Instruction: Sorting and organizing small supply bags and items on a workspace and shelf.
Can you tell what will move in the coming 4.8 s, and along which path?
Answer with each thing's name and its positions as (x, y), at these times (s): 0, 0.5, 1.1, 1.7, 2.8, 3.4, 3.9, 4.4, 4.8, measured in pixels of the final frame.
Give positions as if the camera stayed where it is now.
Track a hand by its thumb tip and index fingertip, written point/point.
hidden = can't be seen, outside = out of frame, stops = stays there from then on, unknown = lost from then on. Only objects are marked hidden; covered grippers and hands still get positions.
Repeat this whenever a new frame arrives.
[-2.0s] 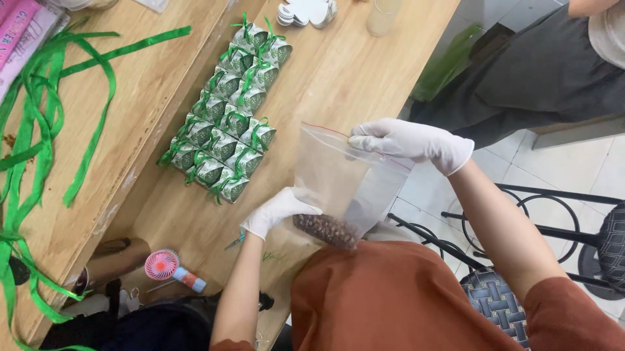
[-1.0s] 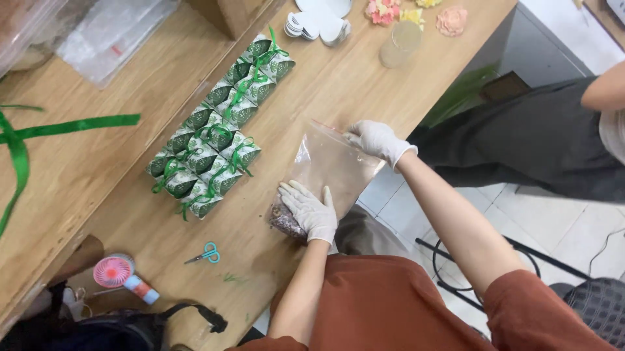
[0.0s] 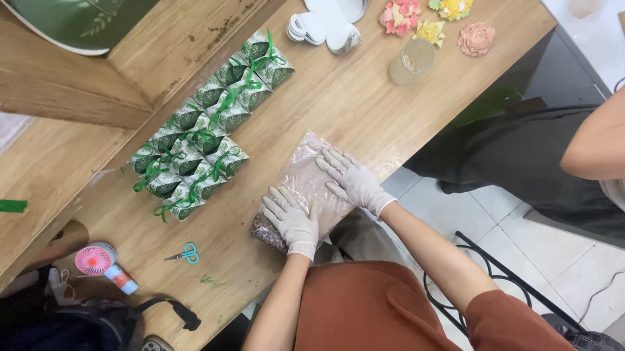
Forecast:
right hand: (327, 185)/(319, 157) (327, 184)/(323, 158) (346, 189)/(346, 161) (362, 196)/(358, 173) (350, 192)/(347, 164) (339, 187)/(338, 154) (325, 178)/(324, 146) (316, 166)/(313, 134) (311, 157)/(309, 127)

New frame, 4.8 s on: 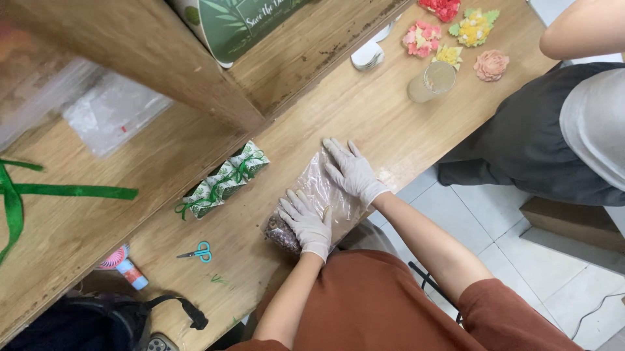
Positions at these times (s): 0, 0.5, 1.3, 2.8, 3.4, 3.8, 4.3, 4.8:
large zip bag of brown beans: (318, 200) (320, 197) (294, 213) (282, 192) (284, 197) (284, 200) (283, 193) (284, 194)
left hand: (328, 207)/(296, 190) (329, 210)/(298, 190) (248, 249)/(283, 228) (289, 234)/(287, 196) (286, 233)/(294, 203) (283, 222)/(287, 199) (300, 207)/(295, 178) (307, 208)/(286, 173)
right hand: (326, 169)/(326, 140) (321, 199)/(309, 180) (317, 256)/(297, 241) (288, 245)/(289, 205) (298, 235)/(299, 199) (308, 227)/(302, 200) (304, 180)/(318, 168) (294, 191)/(293, 169)

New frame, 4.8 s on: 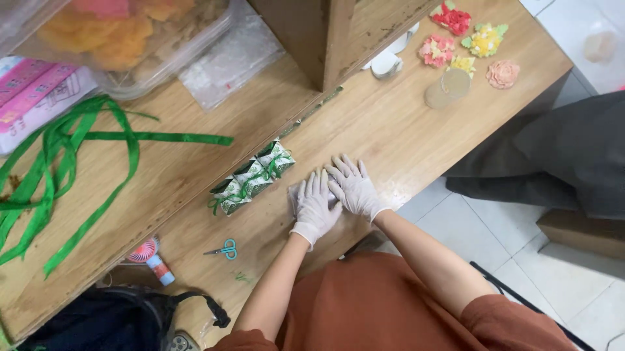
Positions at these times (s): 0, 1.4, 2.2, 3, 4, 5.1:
large zip bag of brown beans: (320, 191) (250, 328) (269, 215) outside stops
left hand: (341, 204)/(320, 170) (241, 316)/(241, 320) outside outside outside outside
right hand: (329, 188)/(327, 166) (258, 315)/(259, 306) (275, 217)/(280, 208) outside outside outside

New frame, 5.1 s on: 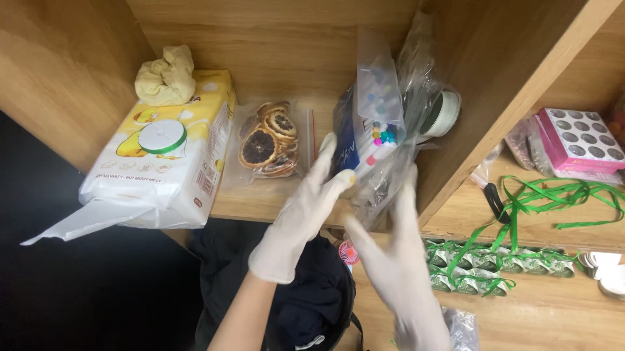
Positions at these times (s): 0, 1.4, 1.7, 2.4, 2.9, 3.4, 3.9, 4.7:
large zip bag of brown beans: (461, 330) hidden (355, 288) (311, 124) (313, 127) stops
small zip bag of seashells: (486, 166) (486, 166) (486, 166) (486, 166) (486, 166) (486, 166) (486, 166) (581, 132)
left hand: (347, 175)/(330, 137) (314, 228)/(305, 217) (344, 309)/(311, 254) (306, 92)/(283, 83) (304, 98)/(273, 97) (258, 86)/(230, 76) (474, 311)/(481, 291) (446, 293)/(454, 276)

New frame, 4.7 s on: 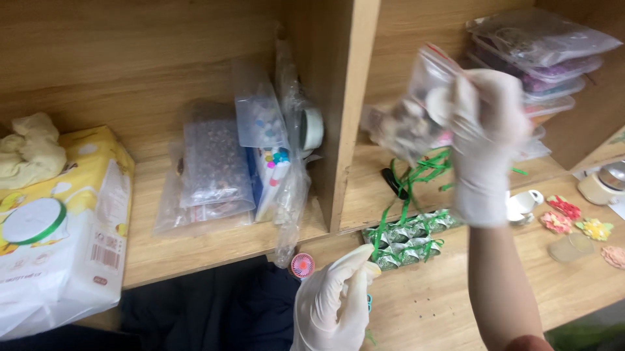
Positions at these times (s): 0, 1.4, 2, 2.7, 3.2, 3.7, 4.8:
clear bag of white paper cutouts: (298, 137) (298, 137) (298, 137) (299, 124) (286, 123) (286, 123) (294, 125)
small zip bag of seashells: (420, 109) (352, 275) (344, 254) (312, 196) (307, 184) (306, 190) hidden
left hand: (366, 273)/(365, 256) (323, 262)/(324, 251) (301, 243)/(297, 194) (310, 159)/(312, 115) (293, 153)/(292, 116) (290, 155)/(293, 116) (309, 171)/(297, 120)
right hand: (463, 83)/(467, 83) (331, 293)/(382, 267) (355, 283)/(344, 255) (312, 234)/(324, 231) (291, 240)/(299, 204) (294, 217)/(297, 180) (344, 270)/(332, 226)

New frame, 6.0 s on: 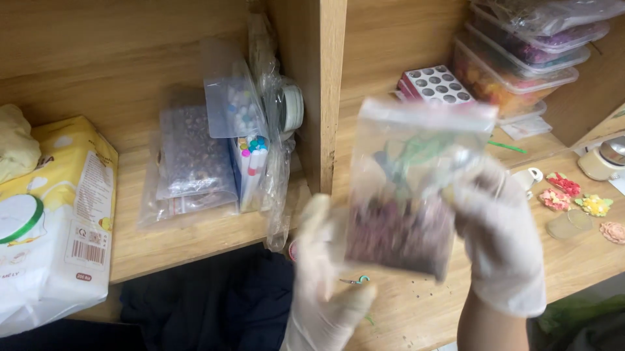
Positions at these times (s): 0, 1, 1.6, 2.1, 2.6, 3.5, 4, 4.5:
small zip bag of dried pink petals: (410, 195) (373, 290) (359, 292) (342, 238) (309, 201) (301, 159) stops
small bag of silver beads: (395, 115) (395, 115) (395, 115) (395, 115) (395, 115) (401, 83) (411, 96) (423, 75)
left hand: (380, 279)/(323, 199) (326, 254)/(340, 241) (344, 277)/(352, 262) (329, 282)/(307, 246) (326, 223)/(297, 186) (313, 185)/(298, 158) (312, 186)/(299, 157) (309, 188)/(300, 157)
right hand: (456, 191)/(448, 181) (410, 274)/(408, 287) (412, 304)/(379, 279) (340, 258)/(357, 229) (328, 245)/(341, 216) (408, 91)/(398, 81) (427, 100)/(426, 63) (427, 77)/(423, 61)

